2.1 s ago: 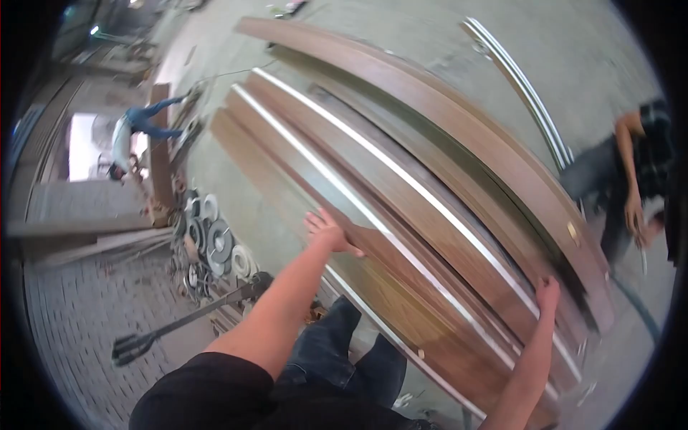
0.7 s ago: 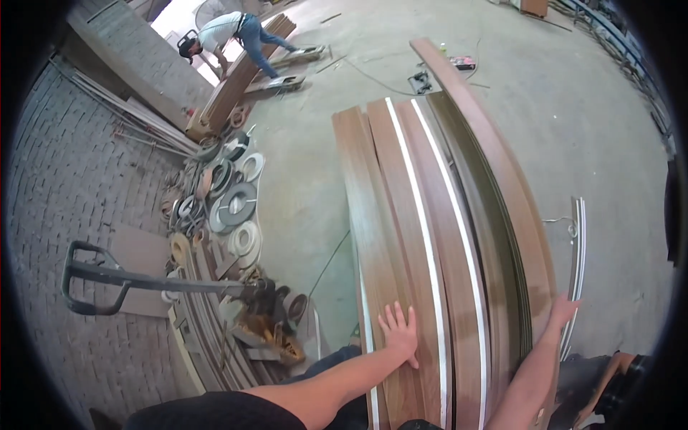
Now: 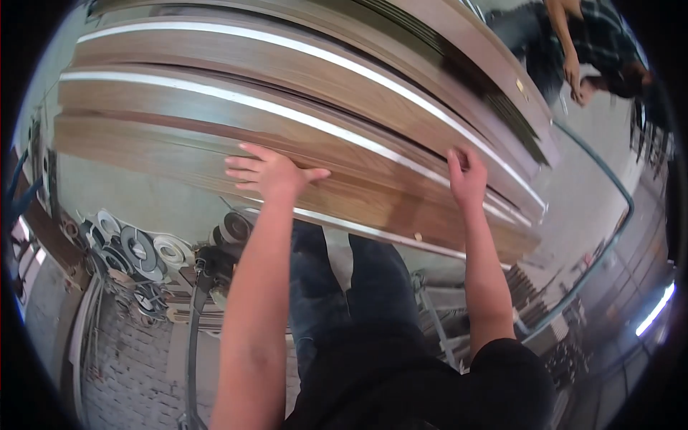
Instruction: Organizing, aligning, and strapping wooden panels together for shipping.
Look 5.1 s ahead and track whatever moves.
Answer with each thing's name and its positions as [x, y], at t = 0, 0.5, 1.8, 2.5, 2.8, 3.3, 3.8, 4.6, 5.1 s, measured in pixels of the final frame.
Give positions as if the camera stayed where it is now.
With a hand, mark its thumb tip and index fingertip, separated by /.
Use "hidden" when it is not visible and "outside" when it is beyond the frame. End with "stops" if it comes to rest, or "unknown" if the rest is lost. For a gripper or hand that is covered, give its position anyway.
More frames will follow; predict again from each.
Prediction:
bundle of long brown wooden panels: [312, 196] [312, 196] [312, 196] [312, 196] [265, 164] [255, 166] [308, 184] [339, 195] [337, 190]
small pale wood scrap: [418, 236] [418, 236] [454, 249] hidden hidden hidden [423, 245] hidden hidden
left hand: [319, 170]/[240, 146] [304, 174]/[229, 155] [310, 173]/[233, 150] [295, 177]/[237, 163] [191, 167]/[203, 180] [181, 150]/[193, 163] [162, 148]/[189, 152] [156, 145]/[175, 152] [156, 143]/[174, 156]
right hand: [450, 154]/[457, 149] [411, 251]/[423, 242] [450, 254]/[449, 249] [443, 227]/[447, 229] [445, 222]/[434, 228] [444, 219]/[432, 225] [427, 236]/[415, 237] [435, 223]/[418, 226] [437, 219]/[420, 221]

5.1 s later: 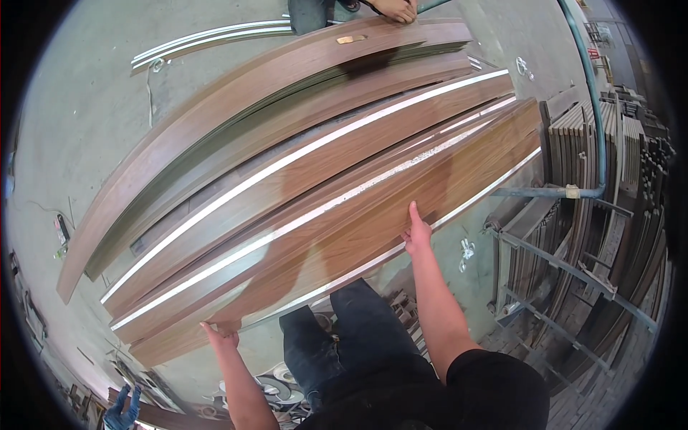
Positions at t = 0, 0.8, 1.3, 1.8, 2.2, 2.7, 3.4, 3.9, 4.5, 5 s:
bundle of long brown wooden panels: [339, 247] [318, 263] [286, 282] [257, 290] [205, 307] [179, 317] [214, 305] [174, 316] [148, 325] [129, 375]
left hand: [198, 322]/[218, 319] [216, 305]/[232, 294] [203, 320]/[219, 309] [193, 328]/[219, 325] [157, 342]/[178, 340] [147, 346]/[164, 349] [134, 280]/[133, 275] [238, 404]/[234, 401] [216, 403]/[217, 399] [131, 421]/[134, 421]
right hand: [413, 203]/[410, 213] [445, 197]/[432, 195] [419, 190]/[413, 194] [405, 202]/[402, 206] [335, 255]/[330, 246] [294, 268]/[289, 258] [284, 268]/[291, 258] [272, 273]/[277, 273] [186, 313]/[201, 301] [149, 397]/[152, 388]

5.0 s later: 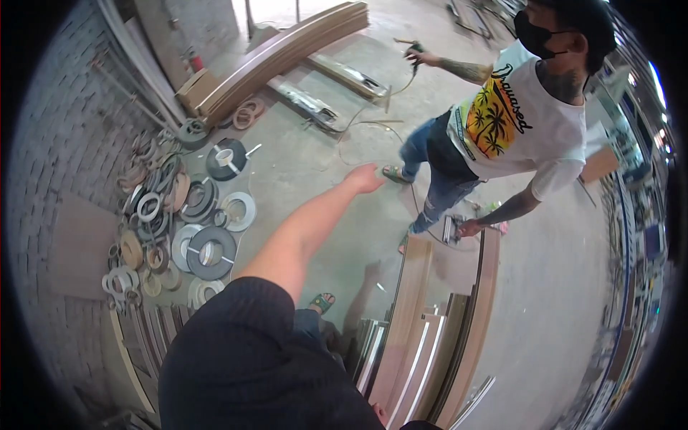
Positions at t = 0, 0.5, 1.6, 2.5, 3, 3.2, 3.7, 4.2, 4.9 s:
bundle of long brown wooden panels: [404, 328] [406, 292] [380, 378] stops
green air blow gun: [414, 52] [414, 52] [414, 52] [414, 52] [414, 52] [414, 52] [238, 50] [299, 11] [310, 94]
thin tan air hose: [396, 91] [396, 91] [396, 91] [396, 91] [396, 91] [396, 91] [270, 46] [283, 26] [305, 77]
left hand: [379, 181]/[370, 167] [306, 220]/[301, 214] [268, 170]/[263, 175] [245, 105]/[243, 109] [207, 167]/[206, 177] [217, 176]/[216, 188] [212, 127]/[212, 132] [224, 89]/[222, 94] [278, 92]/[293, 92]
right hand: [385, 396]/[384, 399] [407, 337]/[402, 343] [382, 213]/[385, 222] [277, 120]/[283, 120] [237, 66]/[243, 63] [243, 59]/[249, 55] [243, 51]/[244, 50] [293, 17]/[297, 18] [297, 85]/[309, 97]

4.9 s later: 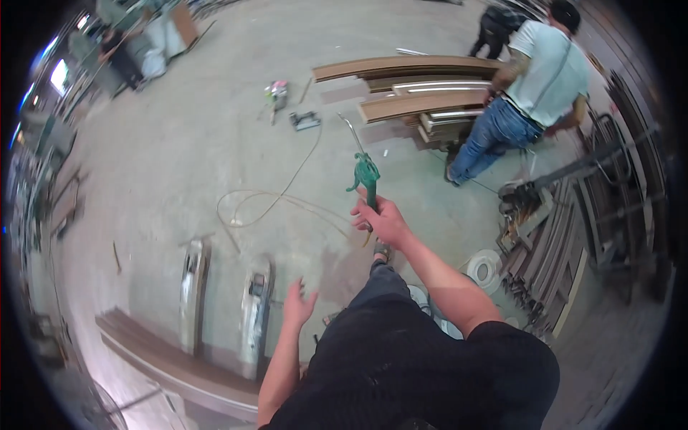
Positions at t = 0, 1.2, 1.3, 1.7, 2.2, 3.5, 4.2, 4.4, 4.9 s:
green air blow gun: [367, 177] [563, 164] [554, 183] [555, 219] [554, 203] [549, 162] [554, 133] [559, 128] [530, 116]
thin tan air hose: [328, 218] [498, 159] [494, 168] [483, 196] [483, 193] [538, 142] [537, 143] [538, 140] [521, 145]
left hand: [319, 294]/[303, 281] [456, 146]/[454, 140] [455, 113]/[453, 108] [453, 68]/[442, 62] [450, 78]/[443, 76] [540, 152]/[531, 149] [535, 148]/[526, 145] [532, 149]/[522, 146] [527, 137]/[517, 136]
right hand: [361, 202]/[357, 191] [556, 165]/[554, 165] [546, 184]/[544, 185] [547, 218]/[542, 228] [549, 203]/[546, 207] [543, 165]/[541, 172] [548, 137]/[547, 140] [551, 130]/[549, 132] [525, 123]/[526, 126]

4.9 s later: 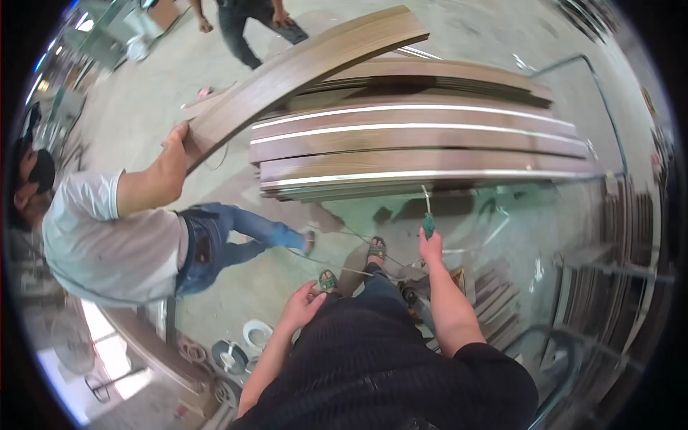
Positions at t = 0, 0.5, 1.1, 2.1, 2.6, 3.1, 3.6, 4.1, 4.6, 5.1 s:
green air blow gun: [429, 225] [365, 194] [286, 219] [256, 141] [313, 136] [492, 130] [530, 143] [536, 145] [558, 146] [584, 151]
thin tan air hose: [376, 273] [372, 249] [249, 210] [296, 204] [335, 206] [466, 200] [484, 198] [523, 183] [540, 179] [559, 185]
left hand: [323, 298]/[316, 283] [300, 316]/[290, 312] [240, 297]/[235, 294] [246, 300]/[242, 299] [256, 275]/[252, 274] [333, 250]/[323, 251] [429, 173]/[422, 166] [478, 172]/[468, 166] [486, 173]/[474, 170] [492, 178]/[480, 178]
right hand: [422, 230]/[426, 233] [357, 201]/[364, 201] [288, 225]/[289, 218] [265, 149]/[270, 147] [320, 145]/[324, 145] [484, 138]/[486, 143] [524, 146]/[524, 153] [533, 145]/[531, 151] [558, 149]/[557, 153] [582, 152]/[581, 157]

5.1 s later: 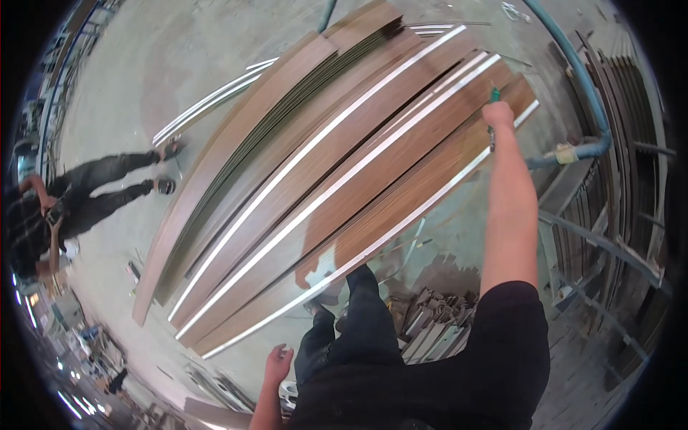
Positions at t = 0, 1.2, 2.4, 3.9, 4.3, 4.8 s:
green air blow gun: [495, 97] [305, 176] [177, 335] [202, 371] [173, 344] [133, 313]
thin tan air hose: [451, 210] [372, 250] [218, 343] [250, 377] [256, 349] [277, 373]
left hand: [291, 352]/[285, 347] [299, 361]/[294, 359] [283, 392]/[287, 390] [198, 369]/[204, 371] [164, 345]/[173, 344] [124, 320]/[133, 317]
right hand: [488, 106]/[492, 111] [308, 186]/[318, 185] [181, 339]/[185, 332] [241, 379]/[244, 373] [251, 353]/[257, 346] [268, 371]/[277, 370]

